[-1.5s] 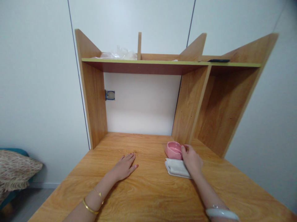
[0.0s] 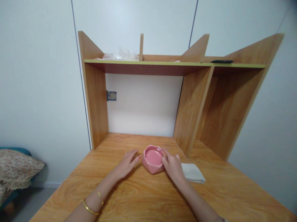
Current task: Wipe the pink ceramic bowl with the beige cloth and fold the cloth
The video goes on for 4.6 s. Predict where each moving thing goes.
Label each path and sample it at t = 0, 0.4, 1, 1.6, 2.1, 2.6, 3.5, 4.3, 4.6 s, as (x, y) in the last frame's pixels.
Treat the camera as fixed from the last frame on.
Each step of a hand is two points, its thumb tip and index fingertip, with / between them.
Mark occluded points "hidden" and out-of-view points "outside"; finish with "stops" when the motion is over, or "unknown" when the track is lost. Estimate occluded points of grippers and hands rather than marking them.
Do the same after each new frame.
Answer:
pink ceramic bowl: (154, 158) (148, 163) (134, 154) (113, 148) (111, 148) (110, 147) (111, 148) (113, 149) (113, 149)
left hand: (140, 158)/(139, 151) (142, 158)/(143, 152) (127, 147)/(131, 145) (105, 142)/(108, 143) unknown
right hand: (165, 155)/(160, 149) (160, 159)/(153, 152) (152, 158)/(151, 152) (151, 159)/(150, 153) (152, 159)/(149, 157) (151, 159)/(148, 158) (151, 159)/(148, 158) (151, 160)/(148, 158) (155, 159)/(152, 154)

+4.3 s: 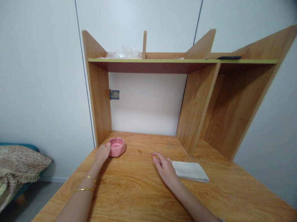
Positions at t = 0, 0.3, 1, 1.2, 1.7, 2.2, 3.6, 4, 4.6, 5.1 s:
folded beige cloth: (189, 171) (189, 171) (196, 171) (194, 170) (152, 161) (137, 177) (122, 170) stops
left hand: (108, 144)/(111, 150) (109, 144)/(111, 147) (130, 149)/(133, 148) (131, 151)/(134, 150) (132, 152)/(134, 151) (135, 160)/(137, 159) (130, 168)/(129, 157) (129, 169)/(131, 163) (126, 163)/(129, 159) (126, 163)/(129, 158)
right hand: (153, 158)/(151, 156) (158, 157)/(155, 152) (176, 171)/(170, 156) (175, 166)/(168, 154) (160, 174)/(146, 160) (154, 178)/(141, 178) (157, 169)/(147, 165) (156, 169)/(147, 166) (154, 173)/(144, 169) (153, 175)/(143, 168)

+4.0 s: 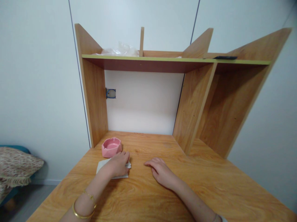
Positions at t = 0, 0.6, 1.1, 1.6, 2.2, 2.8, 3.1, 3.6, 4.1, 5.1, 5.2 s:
folded beige cloth: (116, 172) (117, 174) (118, 174) (123, 175) (127, 174) (100, 163) (101, 162) (109, 165) stops
left hand: (126, 170)/(128, 164) (122, 164)/(126, 159) (122, 164)/(125, 159) (128, 165)/(131, 160) (124, 182)/(131, 171) (113, 171)/(120, 166) (113, 170)/(120, 164) (123, 168)/(127, 160) (144, 168)/(144, 157) (145, 171)/(140, 158) (145, 171)/(140, 158)
right hand: (153, 169)/(144, 166) (151, 173)/(141, 170) (150, 175)/(140, 169) (145, 180)/(133, 175) (145, 175)/(136, 174) (146, 176)/(138, 174) (146, 175)/(139, 172) (147, 174)/(141, 167) (148, 170)/(149, 159) stops

